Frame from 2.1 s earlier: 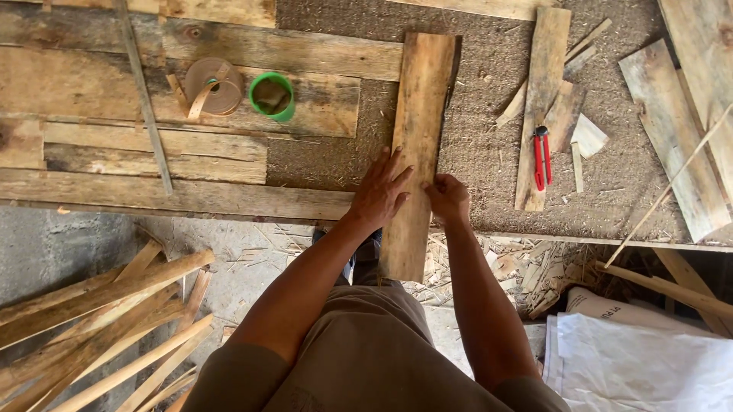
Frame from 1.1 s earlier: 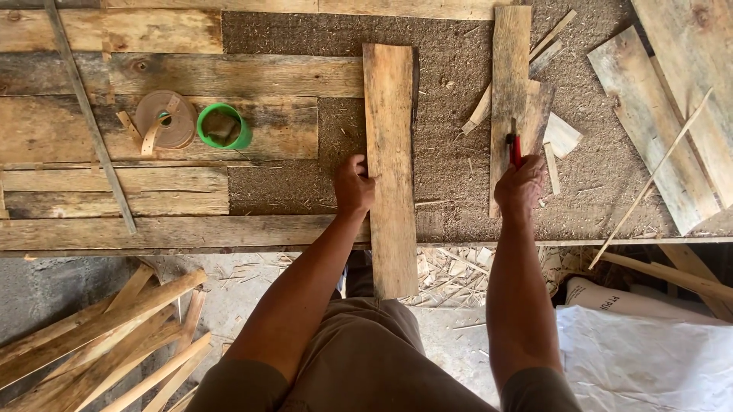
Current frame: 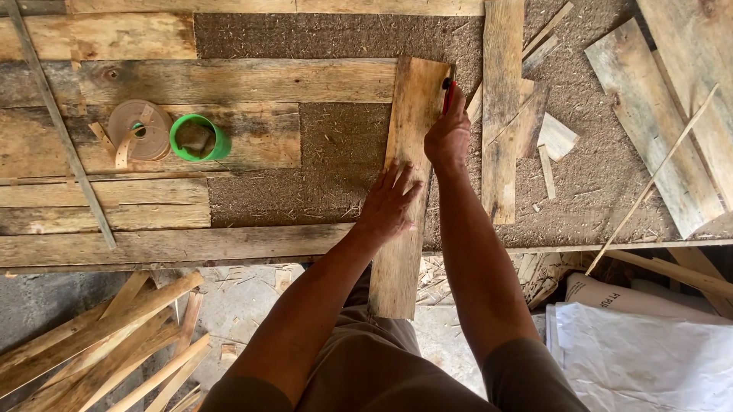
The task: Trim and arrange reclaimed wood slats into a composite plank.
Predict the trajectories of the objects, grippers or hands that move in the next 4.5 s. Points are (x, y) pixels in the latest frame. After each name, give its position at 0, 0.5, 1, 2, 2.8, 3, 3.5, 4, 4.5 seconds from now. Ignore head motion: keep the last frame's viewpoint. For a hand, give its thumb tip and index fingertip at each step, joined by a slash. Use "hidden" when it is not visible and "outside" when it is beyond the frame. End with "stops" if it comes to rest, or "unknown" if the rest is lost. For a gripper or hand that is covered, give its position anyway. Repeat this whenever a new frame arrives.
wide wood slat: (407, 188) (407, 187) (407, 187) (408, 187) (408, 191) (409, 189) (413, 192) (398, 153) (285, 133)
red utility knife: (448, 103) (448, 101) (450, 97) (445, 123) (437, 191) (459, 231) (440, 287) (461, 276) (463, 209)
left hand: (413, 224)/(425, 180) (415, 229)/(424, 180) (413, 225)/(425, 180) (414, 229)/(426, 180) (417, 232)/(424, 181) (418, 232)/(426, 179) (392, 215)/(386, 194) (383, 219)/(381, 214) (345, 172)/(337, 165)
right hand: (447, 119)/(460, 86) (450, 120)/(462, 84) (454, 116)/(462, 82) (454, 149)/(455, 108) (443, 210)/(442, 181) (455, 242)/(456, 233) (418, 292)/(426, 290) (432, 276)/(436, 275) (442, 212)/(441, 209)

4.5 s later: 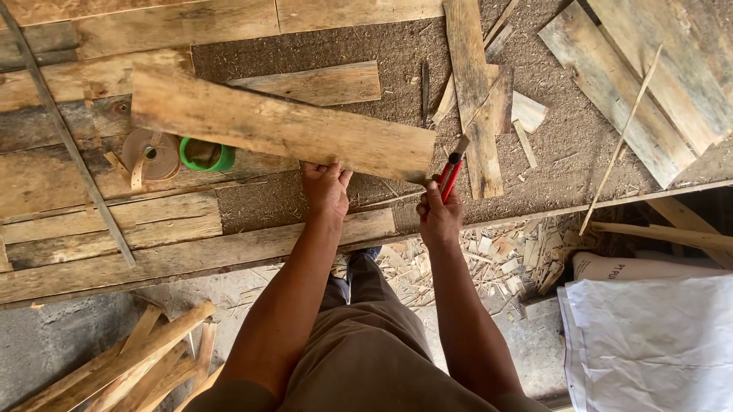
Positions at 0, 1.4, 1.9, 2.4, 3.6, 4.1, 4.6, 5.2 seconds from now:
wide wood slat: (284, 126) (199, 175) (235, 192) (297, 211) (348, 190) (350, 187) (347, 186) (345, 184)
red utility knife: (450, 175) (513, 135) (529, 138) stops
narrow gray-streaked wood slat: (473, 97) (480, 76) (486, 87) stops
left hand: (340, 156)/(332, 151) (274, 191)/(260, 189) (298, 203)/(286, 201) (278, 214)/(279, 215) (221, 241)/(218, 231) (231, 238)/(224, 223) stops
right hand: (432, 183)/(431, 180) (506, 147)/(524, 152) (446, 147)/(444, 140) (433, 181)/(432, 181) (459, 194)/(461, 191) (459, 193)/(460, 190) (456, 191)/(461, 188) (451, 190)/(469, 183)

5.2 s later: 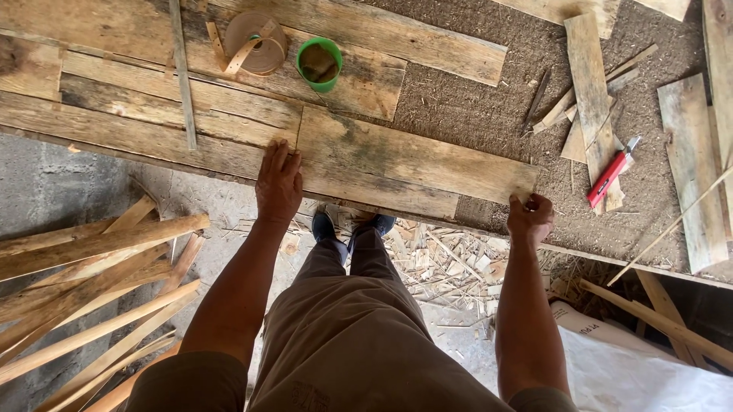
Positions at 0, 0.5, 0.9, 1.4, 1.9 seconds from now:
right hand: (512, 200)/(531, 199) (514, 199)/(538, 196) (458, 201)/(461, 207) (434, 198)/(449, 184) (393, 181)/(393, 140)

